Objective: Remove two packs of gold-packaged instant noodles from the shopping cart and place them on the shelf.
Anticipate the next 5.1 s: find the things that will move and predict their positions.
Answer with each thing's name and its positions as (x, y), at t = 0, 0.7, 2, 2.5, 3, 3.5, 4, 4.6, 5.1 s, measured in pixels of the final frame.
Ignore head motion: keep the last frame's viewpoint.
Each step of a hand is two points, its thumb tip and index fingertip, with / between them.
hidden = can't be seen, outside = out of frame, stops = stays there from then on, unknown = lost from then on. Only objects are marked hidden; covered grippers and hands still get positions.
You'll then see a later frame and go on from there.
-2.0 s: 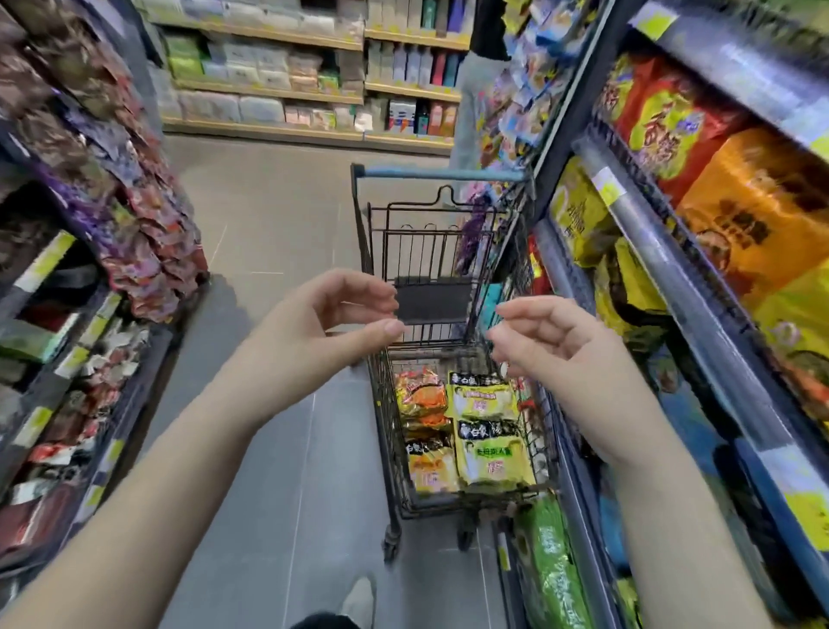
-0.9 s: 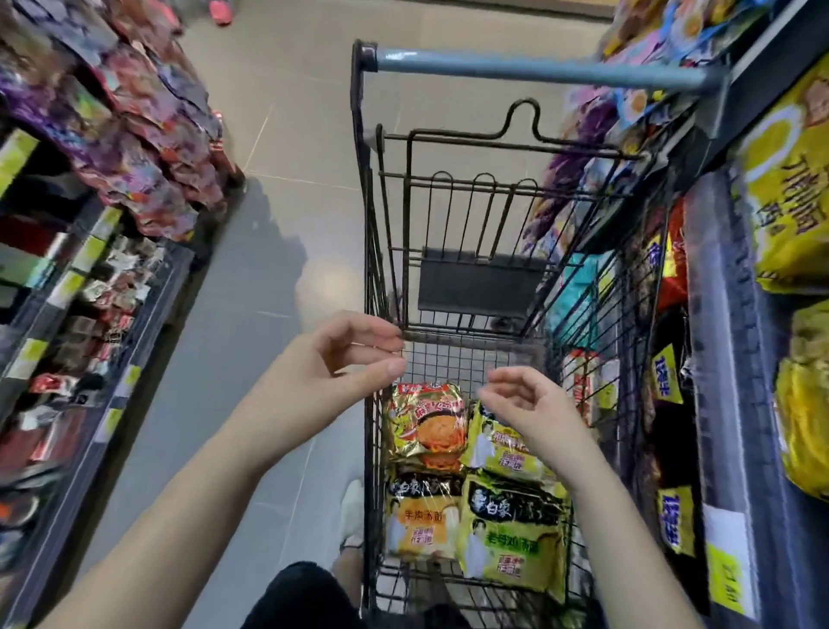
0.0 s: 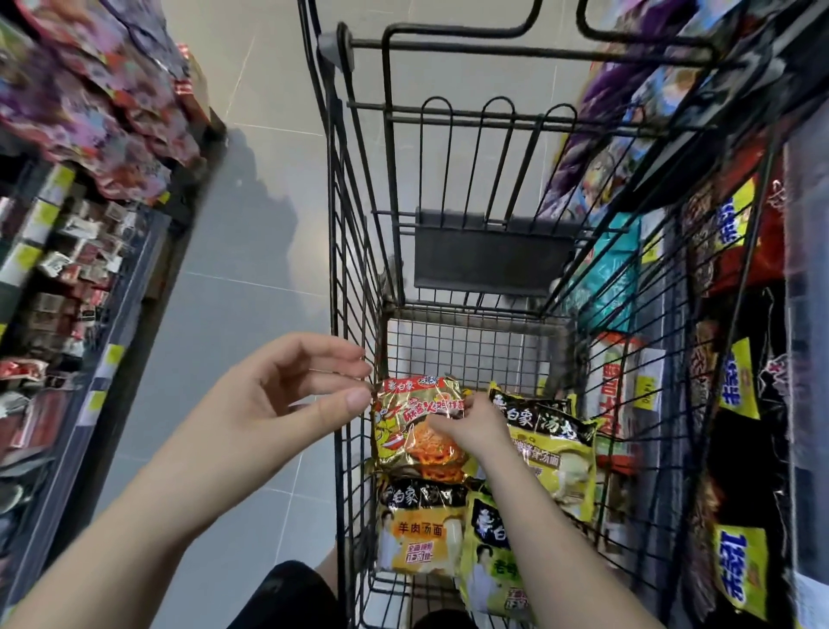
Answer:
gold instant noodle pack: (420, 425) (419, 428) (588, 485) (593, 487) (584, 484) (595, 487) (801, 470) hidden hidden
gold instant noodle pack: hidden hidden (427, 432) (429, 434) (430, 438) (436, 433) (431, 355) hidden hidden
left hand: (371, 400)/(358, 362) (380, 410)/(378, 371) (429, 453)/(389, 428) (419, 442)/(392, 425) (438, 442)/(402, 431) (432, 431)/(408, 416) (418, 353)/(381, 316) unknown
right hand: (426, 414)/(466, 396) (420, 424)/(447, 410) (627, 505)/(630, 452) (632, 502)/(637, 462) (616, 497)/(640, 470) (657, 500)/(660, 431) outside unknown

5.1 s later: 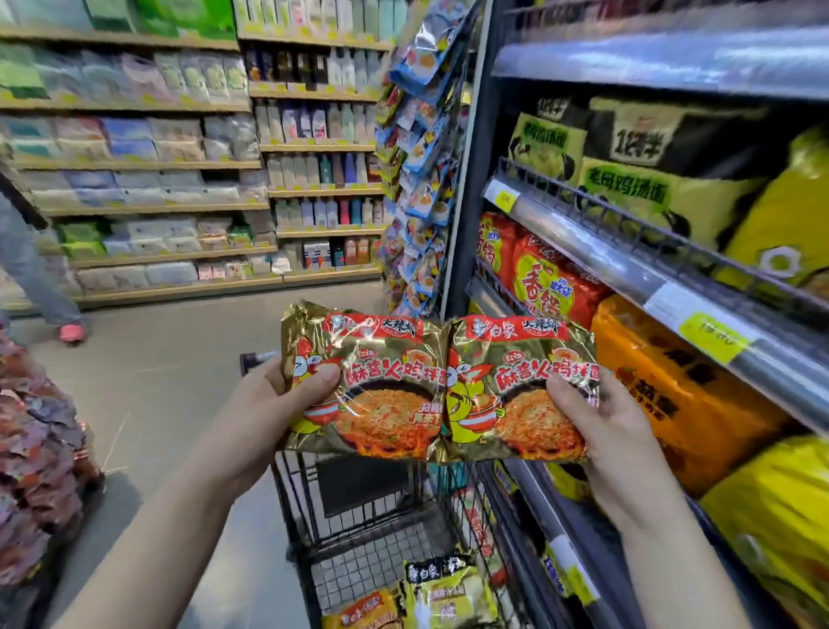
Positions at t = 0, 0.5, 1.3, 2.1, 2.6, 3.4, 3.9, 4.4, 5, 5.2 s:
gold instant noodle pack: (521, 388) outside hidden hidden hidden hidden hidden hidden hidden hidden
gold instant noodle pack: (367, 384) (425, 511) hidden hidden hidden hidden hidden hidden hidden hidden
left hand: (348, 378)/(340, 362) (376, 514)/(418, 438) unknown
right hand: (546, 382)/(555, 354) outside unknown

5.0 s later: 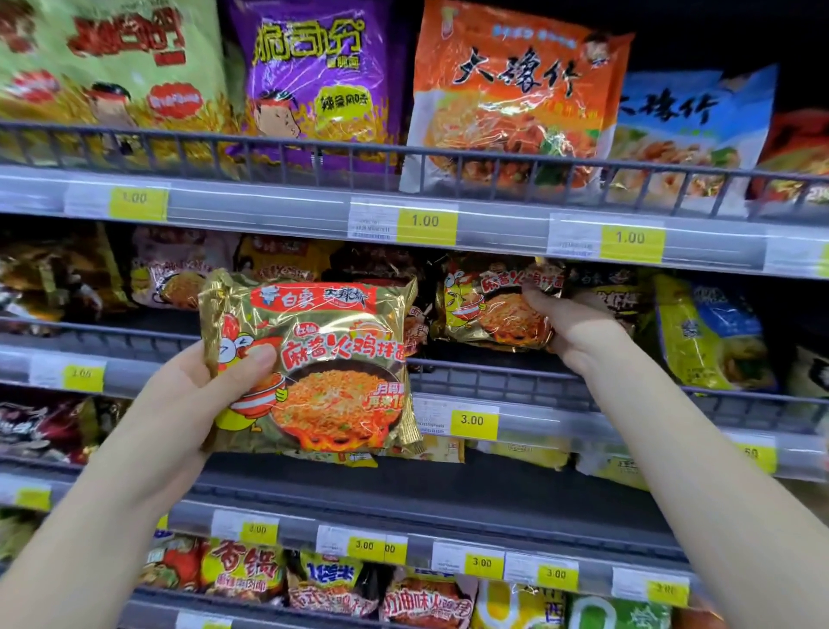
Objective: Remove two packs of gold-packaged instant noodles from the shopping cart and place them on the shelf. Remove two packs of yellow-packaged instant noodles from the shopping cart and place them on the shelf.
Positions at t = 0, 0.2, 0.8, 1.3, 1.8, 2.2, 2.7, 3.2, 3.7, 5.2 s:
gold instant noodle pack: (311, 366) (321, 368) (371, 357) (467, 328) (499, 307) (499, 313) (499, 320) (502, 320) (501, 320) hidden
left hand: (273, 369)/(291, 339) (287, 370)/(300, 341) (336, 344)/(347, 328) (444, 307)/(439, 307) (490, 289)/(426, 262) (470, 315)/(428, 272) (472, 329)/(435, 298) (469, 333)/(426, 293) (460, 322)/(427, 281) unknown
right hand: (514, 273)/(556, 287) (497, 276)/(541, 287) (507, 301)/(564, 289) (550, 298)/(546, 305) (545, 296)/(568, 279) (534, 318)/(555, 292) (532, 331)/(556, 298) (546, 323)/(565, 305) (524, 314)/(529, 294) outside

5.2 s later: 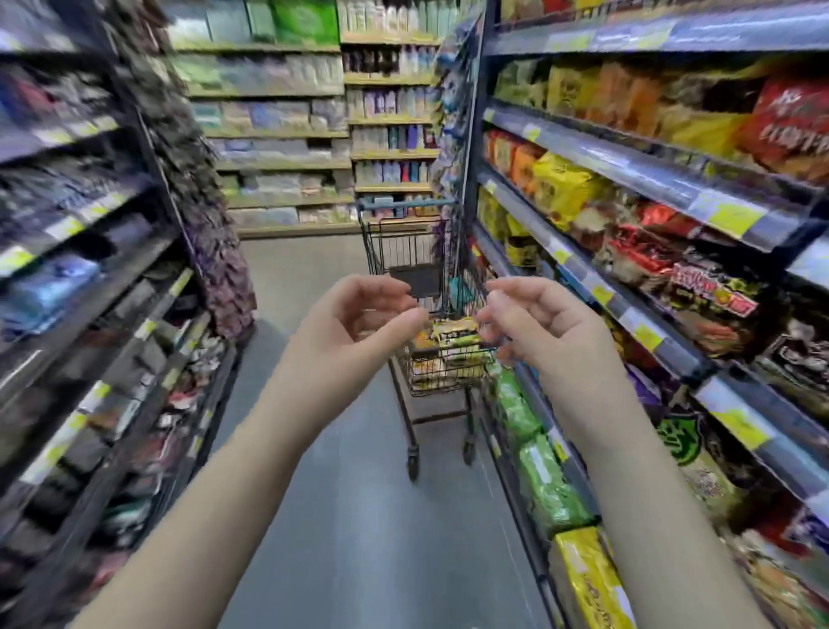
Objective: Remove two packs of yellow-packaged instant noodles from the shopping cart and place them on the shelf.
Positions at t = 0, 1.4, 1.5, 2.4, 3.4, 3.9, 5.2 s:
yellow instant noodle pack: (425, 340) (425, 340) (425, 340) (425, 340) (410, 342) (409, 341) (448, 287)
left hand: (421, 318)/(409, 295) (398, 200)/(396, 203) (398, 201)/(396, 205) (403, 251)/(399, 254) (389, 252)/(385, 257) (391, 251)/(386, 258) (416, 310)/(405, 311)
right hand: (495, 299)/(488, 291) (423, 200)/(422, 206) (424, 202)/(422, 209) (417, 303)/(422, 305) (412, 332)/(425, 334) (410, 328)/(423, 331) (451, 267)/(460, 280)

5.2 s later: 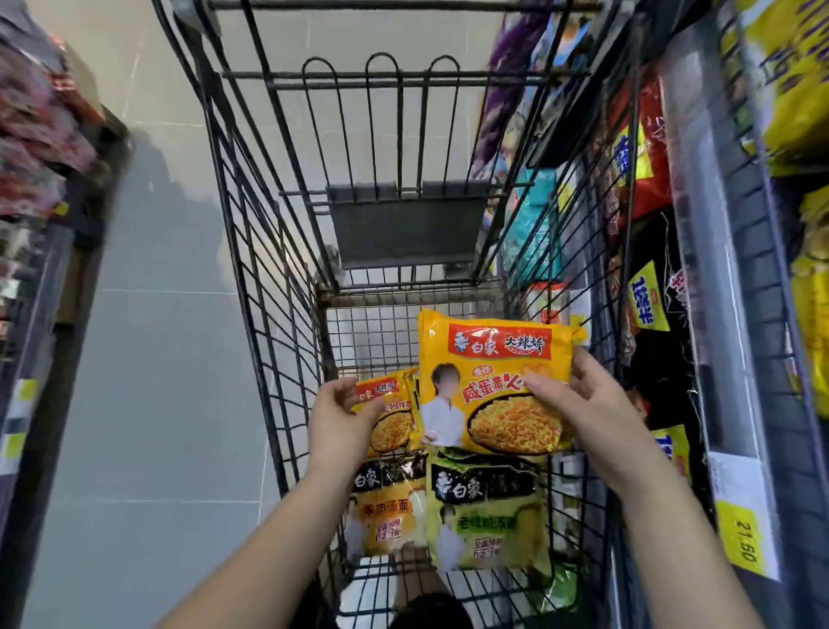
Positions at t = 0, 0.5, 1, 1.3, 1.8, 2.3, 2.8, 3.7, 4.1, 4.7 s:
yellow instant noodle pack: (497, 385) (503, 388) (504, 401) (504, 396) (501, 378) (523, 345) hidden hidden hidden hidden
yellow instant noodle pack: (385, 414) (377, 413) (382, 413) (385, 410) (390, 407) (370, 372) (117, 127) hidden hidden hidden
left hand: (383, 400)/(357, 380) (378, 427)/(352, 419) (369, 420)/(360, 422) (380, 427)/(359, 420) (386, 416)/(371, 412) (367, 371)/(352, 372) outside/(27, 156) unknown
right hand: (534, 374)/(548, 331) (548, 383)/(549, 342) (532, 404)/(538, 373) (537, 399)/(536, 366) (535, 374)/(540, 343) (588, 337)/(579, 294) unknown

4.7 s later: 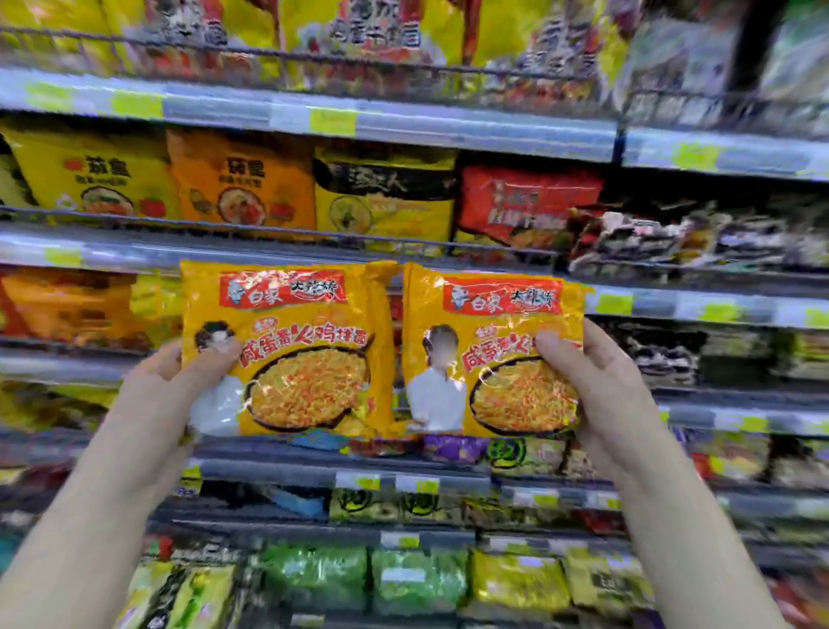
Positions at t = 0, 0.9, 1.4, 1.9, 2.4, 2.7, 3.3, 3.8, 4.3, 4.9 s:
yellow instant noodle pack: (492, 353) outside outside outside outside outside outside outside hidden hidden
yellow instant noodle pack: (290, 350) outside outside outside outside outside outside outside outside outside
left hand: (228, 335)/(239, 337) outside outside outside outside outside outside outside outside outside
right hand: (538, 345)/(527, 323) outside outside outside outside outside outside outside outside outside

